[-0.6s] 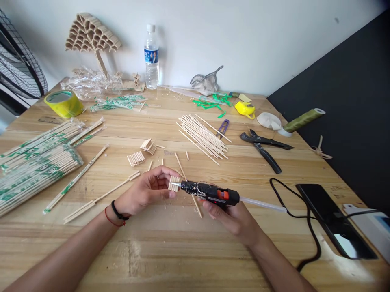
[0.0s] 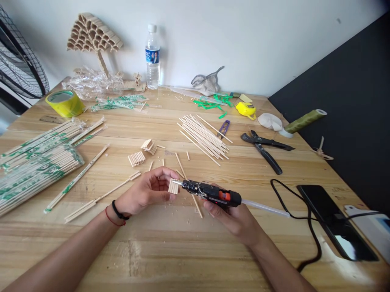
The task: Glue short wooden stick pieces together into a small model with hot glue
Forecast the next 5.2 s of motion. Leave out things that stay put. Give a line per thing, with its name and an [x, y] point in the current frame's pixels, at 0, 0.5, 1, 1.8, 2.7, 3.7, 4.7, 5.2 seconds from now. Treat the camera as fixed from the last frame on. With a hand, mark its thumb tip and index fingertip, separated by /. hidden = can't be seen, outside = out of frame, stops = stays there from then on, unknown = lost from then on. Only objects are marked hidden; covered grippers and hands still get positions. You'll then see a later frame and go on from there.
black and orange hot glue gun: [213, 193] [210, 196] [211, 197] [228, 176] [209, 177] [210, 176] [249, 164] [232, 172]
small flat wooden stick panel: [174, 186] [174, 186] [176, 187] [179, 191] [188, 201] [189, 196] [223, 185] [211, 193]
wooden stick model with slatted side: [136, 158] [136, 158] [136, 158] [136, 158] [136, 158] [136, 158] [157, 169] [193, 194]
left hand: [177, 199]/[178, 180] [178, 200]/[180, 182] [178, 199]/[180, 183] [182, 204]/[184, 185] [189, 214]/[188, 193] [187, 206]/[188, 183] [161, 176]/[157, 168] [194, 208]/[191, 187]
right hand: [203, 200]/[203, 206] [201, 204]/[205, 210] [202, 206]/[207, 213] [210, 190]/[208, 183] [195, 214]/[196, 186] [194, 208]/[194, 185] [226, 198]/[226, 174] [216, 207]/[211, 184]

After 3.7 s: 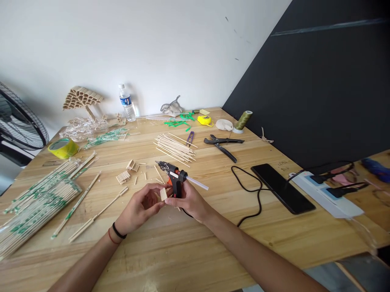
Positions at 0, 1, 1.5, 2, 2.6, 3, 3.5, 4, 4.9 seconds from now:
black and orange hot glue gun: [174, 175] [193, 161] [185, 169] [183, 174] [183, 176] [183, 176] [183, 177] stops
small flat wooden stick panel: [163, 194] [182, 179] [175, 186] [170, 191] stops
wooden stick model with slatted side: [123, 177] [135, 178] [161, 190] stops
left hand: [163, 202]/[164, 186] [139, 183]/[139, 179] [164, 199]/[163, 187] [163, 202]/[163, 188] [164, 202]/[163, 187] [164, 202]/[163, 188] [165, 202]/[163, 188] [165, 202]/[163, 188] [167, 200]/[162, 186]
right hand: [165, 200]/[167, 185] [181, 186]/[183, 171] [176, 194]/[175, 181] [171, 200]/[171, 187] [171, 201]/[172, 188] [171, 201]/[172, 189] [171, 202]/[172, 188] [170, 201]/[171, 188] [169, 197]/[171, 189]

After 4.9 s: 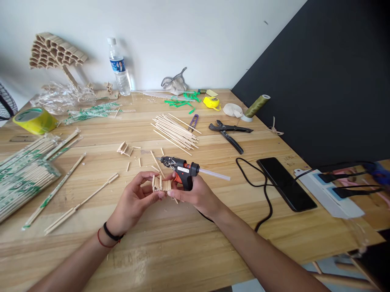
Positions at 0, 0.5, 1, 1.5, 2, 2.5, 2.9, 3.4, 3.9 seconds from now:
black and orange hot glue gun: [182, 169] [189, 165] [189, 164] [188, 166] [187, 176] [187, 176] [188, 179] [189, 175] [188, 179]
wooden stick model with slatted side: [158, 183] [155, 179] [153, 181] [150, 179] [149, 177] stops
left hand: [163, 193]/[158, 176] [159, 187]/[160, 175] [156, 184]/[159, 174] [147, 178]/[154, 174] [145, 175]/[155, 173] [146, 177]/[152, 173] [150, 181]/[150, 174] stops
right hand: [167, 191]/[168, 180] [172, 185]/[174, 175] [175, 183]/[178, 175] [175, 175]/[175, 176] [177, 186]/[181, 193] [176, 186]/[181, 194] [174, 188]/[181, 195] [173, 186]/[179, 193] [173, 188]/[172, 189]

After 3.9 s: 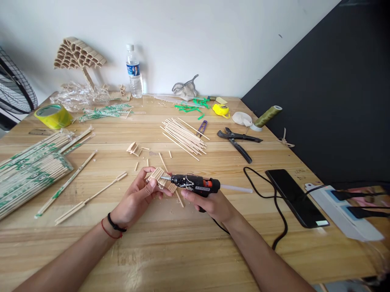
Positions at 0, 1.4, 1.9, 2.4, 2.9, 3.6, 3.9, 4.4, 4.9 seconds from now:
wooden stick model with slatted side: [158, 177] [159, 176] [159, 177] [160, 177] [159, 176] [159, 177] [159, 179] [162, 184] [162, 183]
left hand: [158, 180]/[158, 173] [158, 179]/[158, 173] [156, 177]/[160, 175] [155, 177]/[161, 175] [154, 175]/[160, 175] [156, 177]/[159, 174] [158, 179]/[162, 175] stops
right hand: [181, 191]/[179, 192] [181, 188]/[184, 194] [181, 192]/[186, 197] [181, 190]/[185, 196] [183, 191]/[188, 197] [182, 199]/[181, 198] [184, 197]/[187, 200] [184, 187]/[192, 196] [184, 191]/[191, 199]

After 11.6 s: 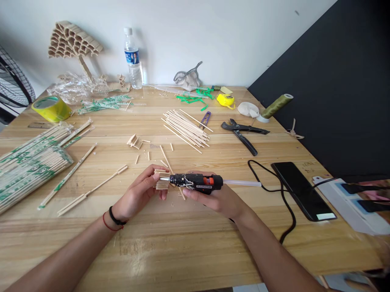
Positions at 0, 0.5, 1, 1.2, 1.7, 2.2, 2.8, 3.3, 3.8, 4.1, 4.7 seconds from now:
black and orange hot glue gun: [197, 182] [197, 183] [198, 182] [210, 172] [231, 155] [231, 156] [215, 167] [208, 173] [207, 173] [207, 174] [203, 180]
left hand: [161, 173]/[170, 173] [160, 174]/[171, 174] [160, 174]/[170, 173] [156, 170]/[166, 169] [158, 175]/[164, 173] [163, 183]/[166, 177] [163, 185]/[162, 174] [162, 188]/[160, 176] [164, 187]/[168, 170] [163, 185]/[168, 168] [164, 189]/[166, 172]
right hand: [183, 191]/[182, 193] [182, 192]/[185, 195] [184, 194]/[183, 194] [193, 178]/[197, 185] [211, 155]/[213, 161] [211, 156]/[212, 161] [198, 171]/[201, 182] [193, 180]/[197, 190] [191, 180]/[195, 188] [192, 182]/[194, 189] [189, 190]/[189, 194]

